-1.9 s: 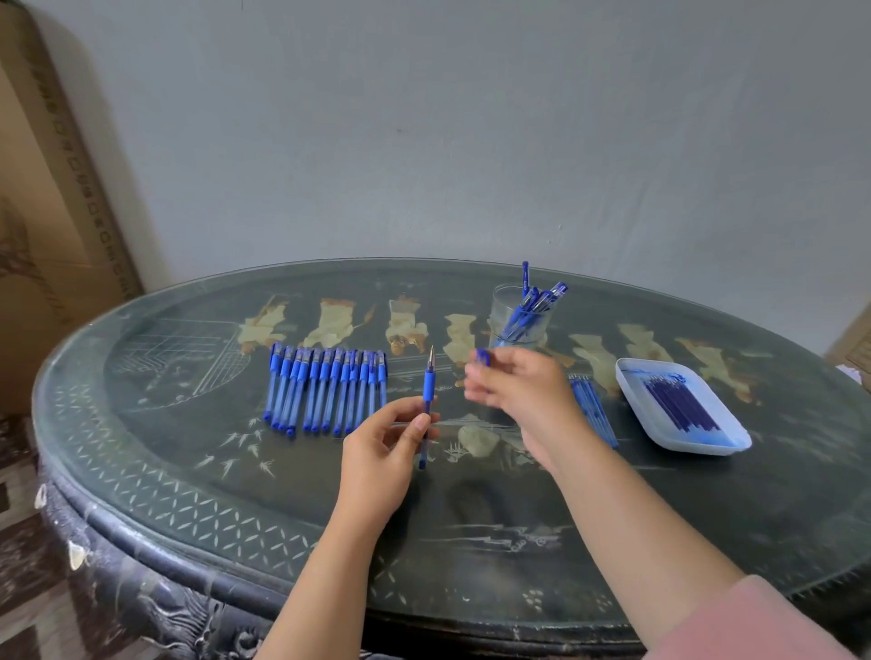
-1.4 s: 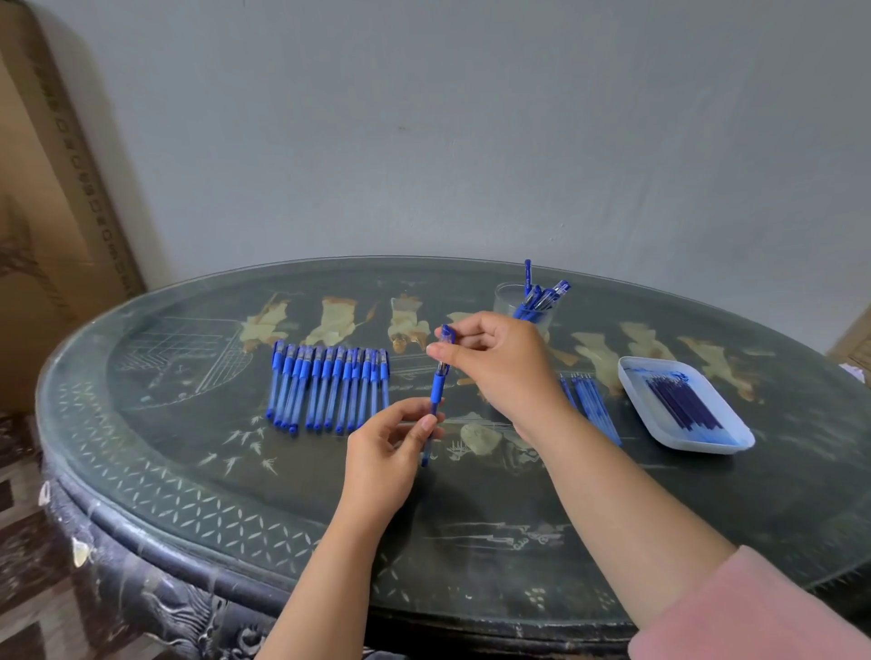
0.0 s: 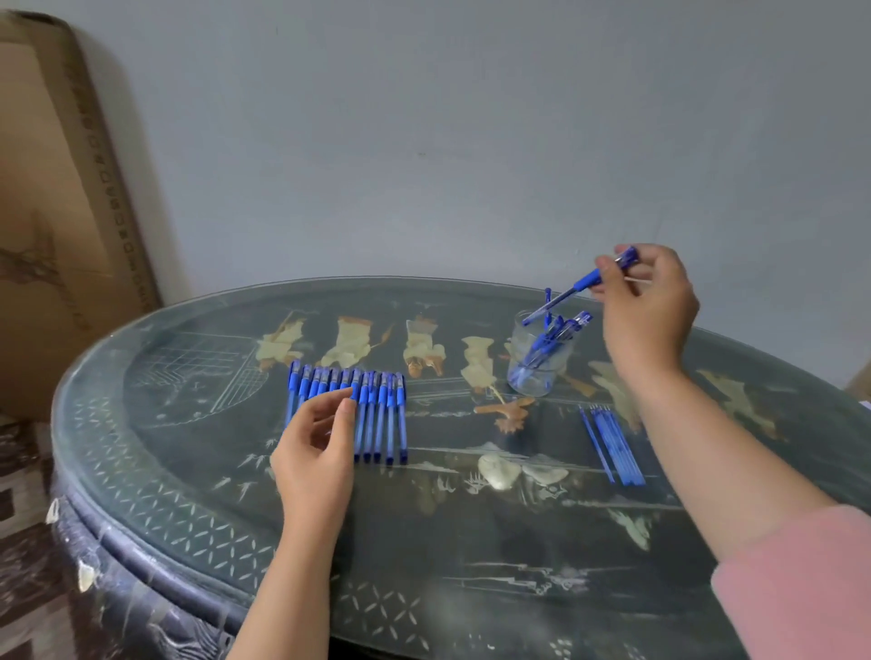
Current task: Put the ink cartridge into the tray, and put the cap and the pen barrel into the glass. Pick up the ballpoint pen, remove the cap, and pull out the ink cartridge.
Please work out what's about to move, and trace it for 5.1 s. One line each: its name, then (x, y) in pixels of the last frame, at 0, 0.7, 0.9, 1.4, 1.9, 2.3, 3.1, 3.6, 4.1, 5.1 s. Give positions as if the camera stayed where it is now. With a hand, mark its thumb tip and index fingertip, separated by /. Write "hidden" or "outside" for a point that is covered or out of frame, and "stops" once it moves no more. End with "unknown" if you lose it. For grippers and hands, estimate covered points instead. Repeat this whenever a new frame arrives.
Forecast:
blue ballpoint pen: (581, 286) (538, 346) (536, 349) hidden hidden hidden hidden hidden hidden hidden
blue and clear pen cap: (623, 260) (556, 319) (552, 321) hidden hidden hidden hidden hidden hidden hidden
blue ballpoint pen: (403, 418) (403, 418) (403, 418) (403, 418) (405, 410) (444, 410) (565, 540) (572, 538) (573, 538) (578, 525)
blue and clear pen cap: (400, 382) (400, 382) (400, 382) (400, 382) (398, 381) (415, 378) (511, 533) hidden hidden (526, 514)
left hand: (347, 407)/(353, 397) (340, 409)/(344, 400) (341, 410)/(345, 400) (339, 411)/(345, 401) (339, 413)/(346, 403) (371, 423)/(373, 400) (513, 545)/(519, 521) (508, 526)/(514, 522) (507, 519)/(514, 541) (506, 530)/(511, 484)
right hand: (606, 261)/(616, 258) (544, 320)/(551, 322) (535, 321)/(548, 307) (407, 413)/(411, 439) (406, 422)/(419, 433) (460, 436)/(464, 435) (544, 536)/(533, 535) (544, 535)/(544, 542) (556, 540)/(544, 536) (555, 525)/(548, 523)

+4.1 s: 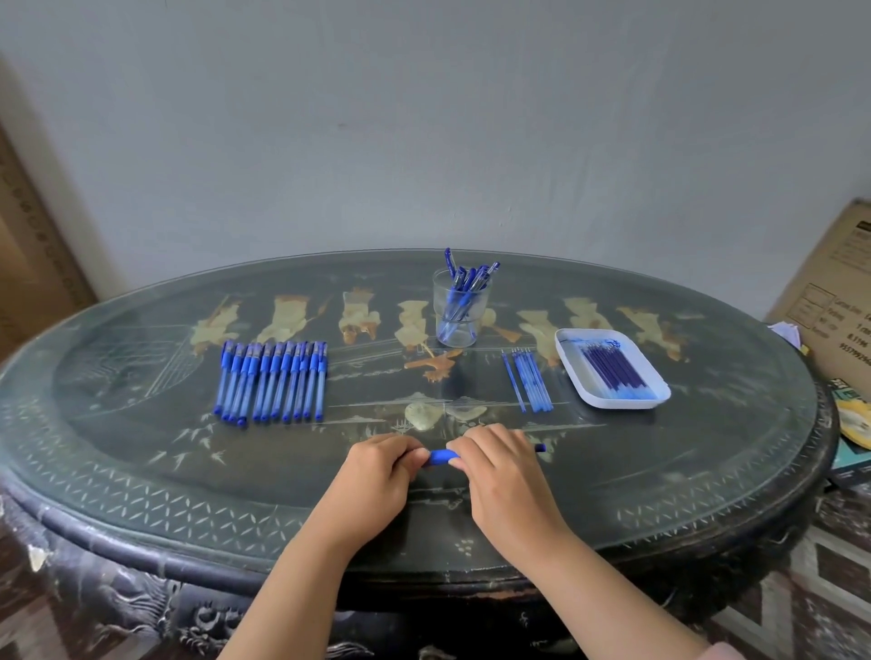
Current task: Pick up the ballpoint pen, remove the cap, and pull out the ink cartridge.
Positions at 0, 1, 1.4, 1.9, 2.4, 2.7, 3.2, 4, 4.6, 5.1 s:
blue ballpoint pen: (465, 455) (473, 444) (463, 448) (463, 444) (463, 444) (463, 444) (464, 441) (469, 441) (449, 390) (437, 413)
small metal pen tip cone: hidden (428, 440) (422, 448) (421, 445) (419, 441) (418, 441) (401, 440) hidden hidden hidden
pale blue ink cartridge: hidden hidden hidden hidden hidden hidden hidden hidden (428, 351) (445, 345)
left hand: (420, 451)/(427, 469) (421, 461)/(422, 421) (419, 450)/(421, 462) (429, 447)/(426, 440) (426, 454)/(422, 426) (428, 456)/(423, 430) (400, 429)/(401, 440) (403, 459)/(416, 445) (442, 453)/(428, 431) (444, 452)/(439, 438)
right hand: (467, 464)/(455, 462) (466, 452)/(461, 451) (457, 455)/(452, 455) (457, 452)/(453, 448) (457, 450)/(453, 449) (458, 451)/(452, 448) (462, 448)/(457, 448) (465, 446)/(461, 449) (449, 403)/(447, 400) (442, 376)/(440, 370)

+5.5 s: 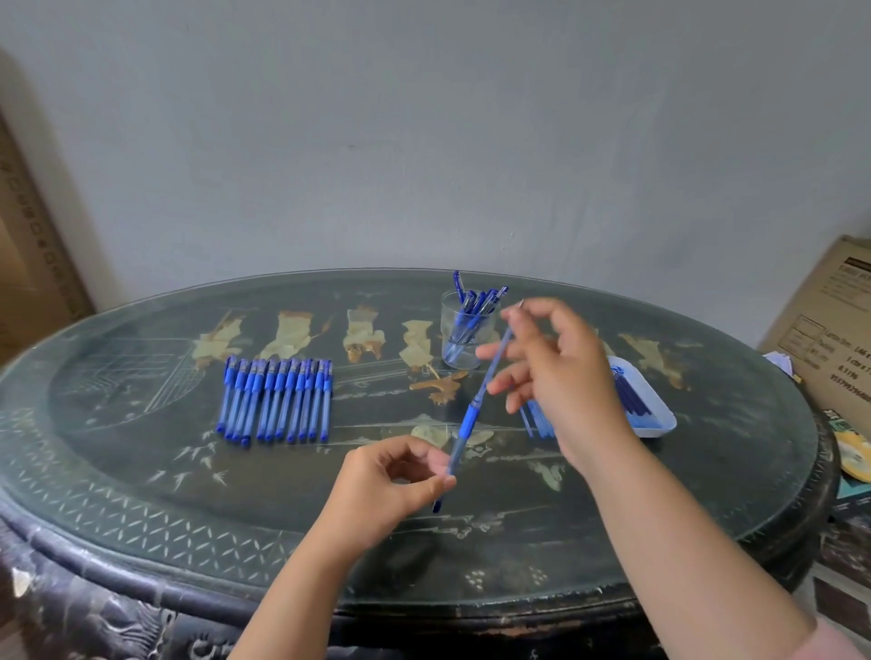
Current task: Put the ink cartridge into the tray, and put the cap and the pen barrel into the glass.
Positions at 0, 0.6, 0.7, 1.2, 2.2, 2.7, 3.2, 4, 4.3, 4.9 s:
blue ballpoint pen: (457, 450) (369, 383) (366, 381) (369, 387) (377, 389) (376, 388) (385, 421) (377, 440) (380, 441) (374, 433)
small metal pen tip cone: hidden (411, 475) (411, 475) (411, 475) (411, 475) (411, 475) (411, 475) (411, 475) (411, 475) (404, 422)
pale blue ink cartridge: (498, 354) (530, 368) (522, 381) (520, 408) (527, 407) (527, 407) hidden hidden hidden hidden
dark blue ink cartridge: hidden hidden hidden hidden hidden (599, 372) (465, 326) (420, 333) (396, 339) (375, 424)
left hand: (452, 488)/(450, 474) (377, 410)/(370, 398) (374, 407)/(368, 396) (375, 410)/(369, 401) (382, 416)/(375, 405) (382, 417)/(375, 405) (384, 456)/(382, 442) (374, 471)/(375, 457) stops
right hand: (513, 312)/(503, 318) (524, 359)/(522, 361) (514, 369)/(510, 374) (507, 390)/(511, 393) (621, 392)/(620, 395) (620, 388)/(620, 397) (455, 337)/(449, 330) (409, 346)/(405, 338) (393, 359)/(382, 356) (399, 472)/(415, 464)

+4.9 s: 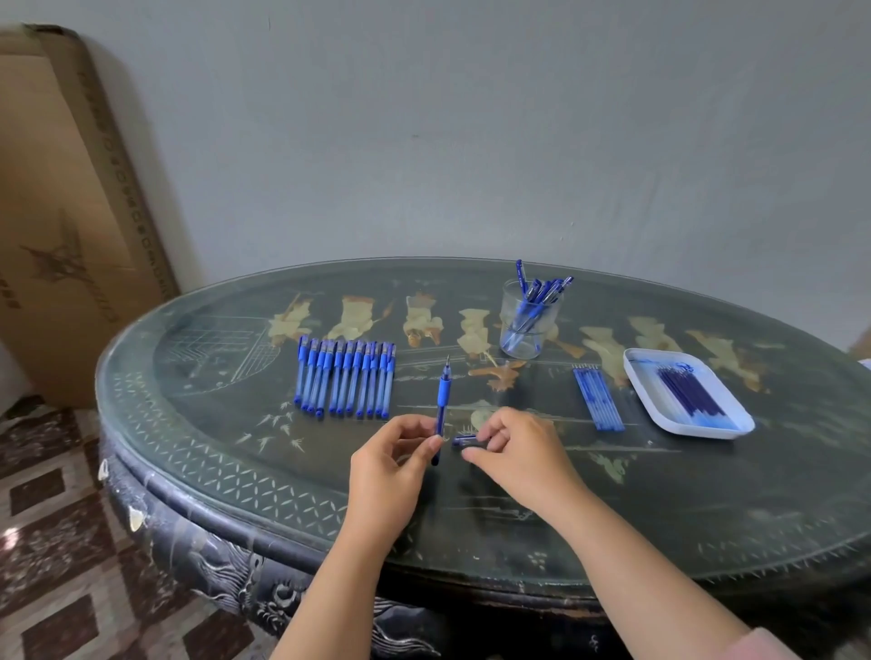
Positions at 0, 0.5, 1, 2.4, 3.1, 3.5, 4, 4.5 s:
blue and clear pen cap: (465, 440) (465, 440) (465, 440) (465, 440) (465, 440) (465, 440) (469, 439) (493, 357)
small metal pen tip cone: (471, 403) (470, 347) (458, 369) (450, 366) (453, 367) (455, 374) (439, 360) (447, 355)
right hand: (462, 452)/(478, 446) (475, 348)/(472, 344) (460, 361)/(454, 362) (446, 375)/(441, 355) (451, 375)/(436, 361) (447, 373)/(456, 385) (465, 446)/(455, 427) (484, 362)/(484, 355)

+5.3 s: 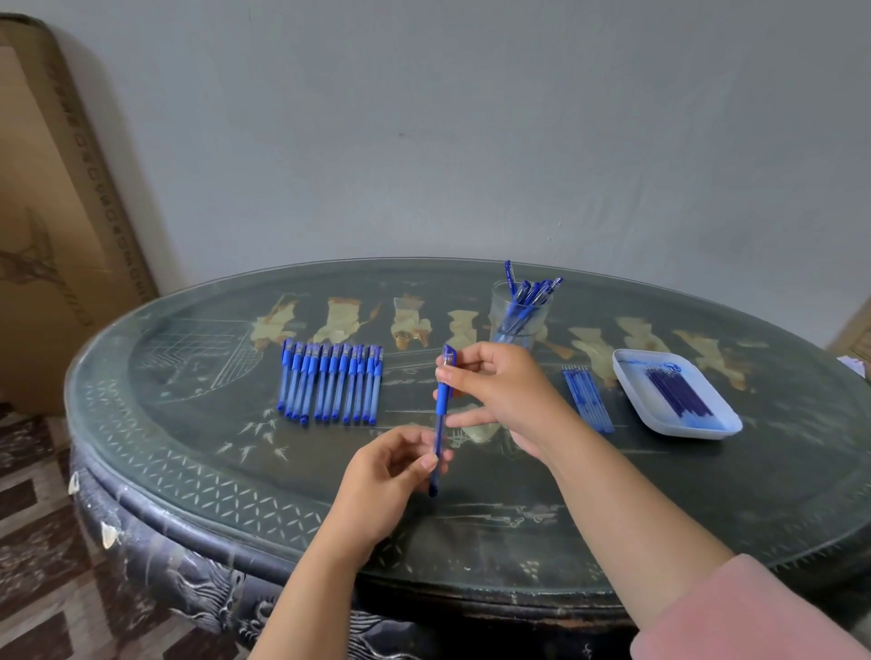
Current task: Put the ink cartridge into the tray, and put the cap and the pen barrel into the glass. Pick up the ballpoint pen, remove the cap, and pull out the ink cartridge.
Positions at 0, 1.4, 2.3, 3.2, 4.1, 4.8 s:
blue ballpoint pen: (441, 420) (479, 334) (539, 254) (510, 305) hidden hidden
blue and clear pen cap: (448, 362) (508, 289) (566, 226) hidden hidden hidden
left hand: (428, 462)/(437, 448) (388, 409)/(393, 397) (319, 388)/(326, 378) stops
right hand: (437, 378)/(438, 373) (498, 298)/(502, 294) (558, 233)/(572, 217) (517, 265)/(515, 282) (370, 384)/(384, 392) (374, 388)/(385, 390)

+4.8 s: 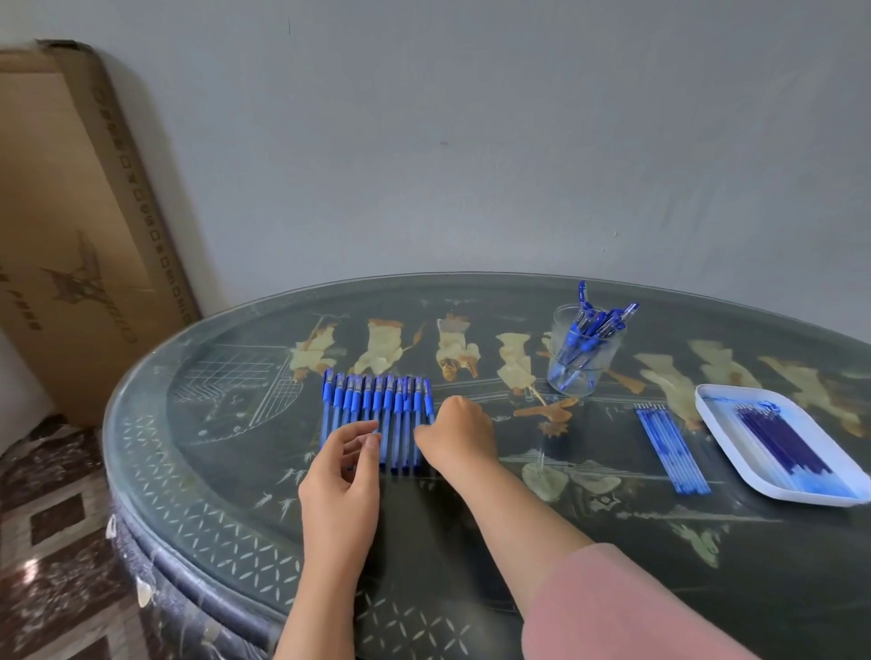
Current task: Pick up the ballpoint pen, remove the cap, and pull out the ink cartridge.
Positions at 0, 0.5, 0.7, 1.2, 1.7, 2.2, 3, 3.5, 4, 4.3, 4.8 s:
blue ballpoint pen: (431, 418) (451, 408) (468, 420) (613, 538) (649, 557) (680, 532) (648, 530) (668, 549) (652, 540) (654, 541) (668, 547)
blue and clear pen cap: (427, 388) (441, 374) (435, 384) (530, 516) (550, 529) (532, 506) (539, 518) (539, 518) (539, 518) (539, 518) hidden
left hand: (372, 442)/(379, 431) (372, 442)/(379, 431) (377, 445)/(378, 426) (532, 532)/(547, 509) (558, 548)/(567, 527) (514, 497)/(529, 533) (554, 538)/(537, 483) (591, 517)/(566, 527) (596, 539)/(586, 509) (588, 539)/(579, 507) (596, 536)/(585, 513)
right hand: (422, 429)/(435, 431) (447, 419)/(457, 431) (475, 441)/(479, 441) (614, 535)/(604, 527) (599, 537)/(585, 534) (634, 523)/(622, 519) (606, 533)/(598, 518) (604, 533)/(598, 527) (608, 531)/(595, 522) stops

